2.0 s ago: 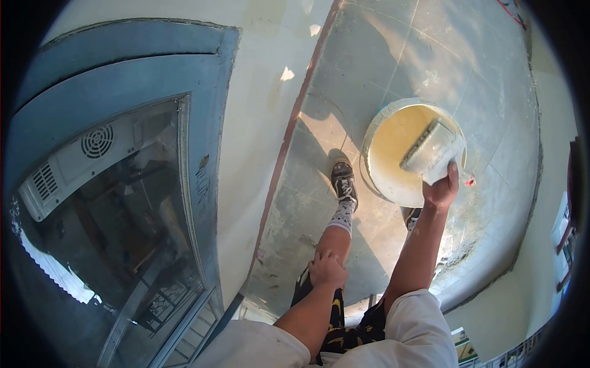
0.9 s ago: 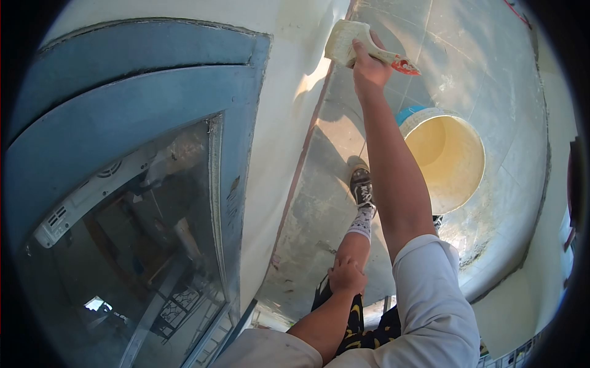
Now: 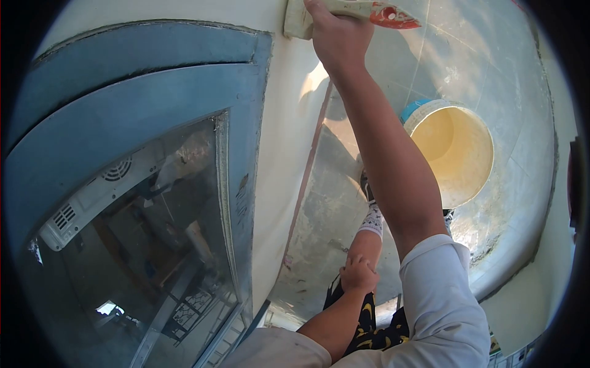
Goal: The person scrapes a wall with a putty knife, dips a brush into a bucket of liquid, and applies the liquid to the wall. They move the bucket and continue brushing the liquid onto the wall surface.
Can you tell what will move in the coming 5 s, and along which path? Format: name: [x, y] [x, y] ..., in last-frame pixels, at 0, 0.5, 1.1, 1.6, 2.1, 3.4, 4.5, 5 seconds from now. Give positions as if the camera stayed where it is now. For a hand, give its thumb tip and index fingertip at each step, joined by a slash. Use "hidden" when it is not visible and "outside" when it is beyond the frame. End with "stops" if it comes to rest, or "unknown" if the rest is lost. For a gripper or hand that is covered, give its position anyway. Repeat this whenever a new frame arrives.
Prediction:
wide paintbrush with orange-tipped handle: [334, 9] [366, 41] [361, 34] [342, 25] [485, 88] hidden hidden hidden
white plastic bucket of cream paint: [447, 153] [447, 153] [447, 153] [447, 153] [447, 153] [502, 49] hidden hidden
left hand: [371, 271]/[365, 262] [372, 270]/[366, 262] [370, 268]/[366, 260] [370, 269]/[365, 261] [382, 274]/[374, 268] [490, 94]/[462, 80] unknown
right hand: [308, 3]/outside [361, 36]/[374, 25] [357, 27]/[370, 18] [339, 15]/[354, 3] [497, 84]/[497, 63] unknown

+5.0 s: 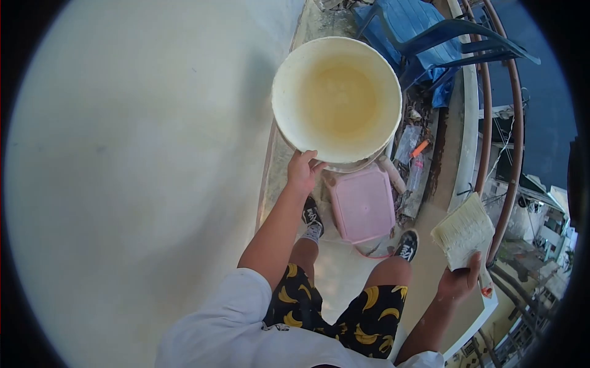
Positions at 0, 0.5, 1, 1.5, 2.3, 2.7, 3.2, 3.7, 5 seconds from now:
wide paintbrush with orange-tipped handle: [467, 241] [407, 74] [376, 48] [388, 57] [387, 56] [384, 61] [346, 78] [363, 90] [346, 101]
white plastic bucket of cream paint: [336, 101] [354, 58] [345, 71] [343, 71] [346, 75] [345, 76] [344, 89] [351, 91] hidden
left hand: [314, 151]/[312, 143] [333, 95]/[323, 89] [336, 97]/[326, 96] [337, 91]/[329, 94] [337, 94]/[330, 97] [332, 99]/[328, 99] [336, 118]/[332, 114] [345, 126]/[328, 120] unknown
right hand: [478, 256]/[481, 238] [421, 73]/[425, 66] [382, 47]/[382, 39] [391, 57]/[393, 47] [390, 55]/[392, 45] [386, 59]/[386, 51] [342, 80]/[346, 76] [359, 89]/[365, 85] [347, 103]/[343, 99]

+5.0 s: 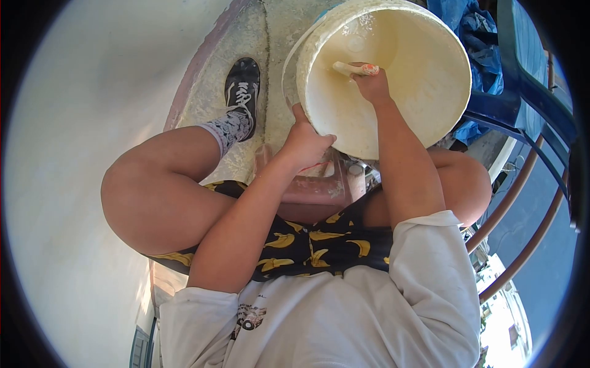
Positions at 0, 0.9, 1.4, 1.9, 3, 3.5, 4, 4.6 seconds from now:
wide paintbrush with orange-tipped handle: [352, 69] [355, 70] [356, 68] [393, 48] [350, 72] [355, 71] stops
white plastic bucket of cream paint: hidden [382, 81] [384, 79] [390, 66] [383, 78] stops
right hand: [352, 73]/[349, 63] [353, 74]/[353, 65] [354, 75]/[354, 66] [393, 48]/[395, 40] [350, 78]/[349, 67] [353, 76]/[357, 69] [355, 72]/[358, 63] [356, 73]/[362, 65]

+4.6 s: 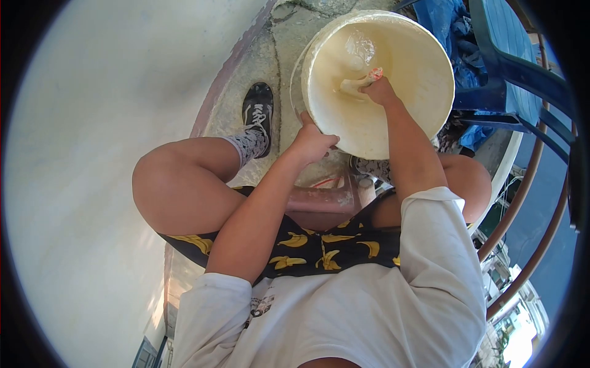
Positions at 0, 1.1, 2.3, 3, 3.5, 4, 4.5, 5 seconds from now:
wide paintbrush with orange-tipped handle: [359, 85] [398, 60] [396, 61] [425, 55] [411, 63] [463, 23] hidden hidden
white plastic bucket of cream paint: [377, 85] [373, 45] stops
left hand: [337, 137]/[316, 119] [349, 79]/[333, 80] [193, 302]/[177, 305] [177, 286]/[168, 288] [155, 245]/[140, 248] [218, 194]/[203, 173] [127, 200]/[111, 170] [131, 352]/[133, 343]
right hand: [358, 90]/[363, 83] [403, 65]/[408, 49] [396, 72]/[398, 67] [422, 58]/[430, 48] [405, 70]/[414, 65] [494, 56]/[487, 27] unknown

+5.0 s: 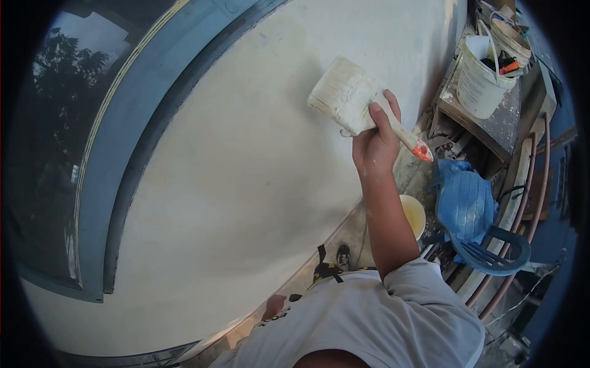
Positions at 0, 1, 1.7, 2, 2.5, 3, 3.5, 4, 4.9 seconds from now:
wide paintbrush with orange-tipped handle: [358, 101] [326, 57] [310, 50] [304, 48] [322, 38] [311, 27] [318, 38] [299, 39] [343, 104]
left hand: [283, 305]/[284, 304] [297, 304]/[298, 301] [297, 316]/[297, 312] [300, 306]/[299, 305] [300, 308]/[301, 310] [301, 308]/[301, 309] [303, 309]/[303, 308] [300, 307]/[301, 305] [296, 318]/[295, 314]
right hand: [375, 105]/[383, 90] [336, 51]/[350, 47] [319, 42]/[337, 36] [313, 43]/[330, 36] [331, 30]/[348, 23] [322, 23]/[338, 15] [326, 34]/[343, 27] [310, 36]/[329, 27] [350, 100]/[362, 92]

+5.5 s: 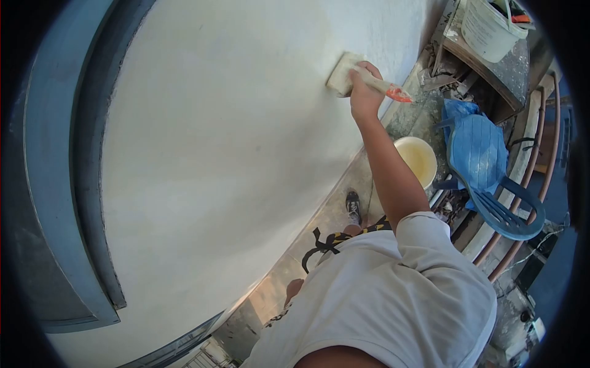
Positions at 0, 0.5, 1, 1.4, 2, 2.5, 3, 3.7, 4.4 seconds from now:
wide paintbrush with orange-tipped handle: [356, 77] [369, 99] [360, 68] [321, 19] [325, 37] [356, 68] [360, 56] [367, 89] [375, 90]
left hand: [306, 283]/[303, 281] [299, 281]/[296, 278] [292, 275]/[291, 268] [302, 277]/[302, 273] [294, 252]/[293, 247] [289, 269]/[287, 264] [291, 262]/[289, 260] [288, 262]/[286, 260] [292, 259]/[289, 256]
right hand: [353, 71]/[359, 64] [369, 90]/[374, 84] [366, 66]/[374, 59] [331, 15]/[343, 8] [334, 35]/[347, 26] [364, 70]/[371, 63] [374, 54]/[379, 46] [370, 89]/[374, 84] [378, 89]/[385, 84]

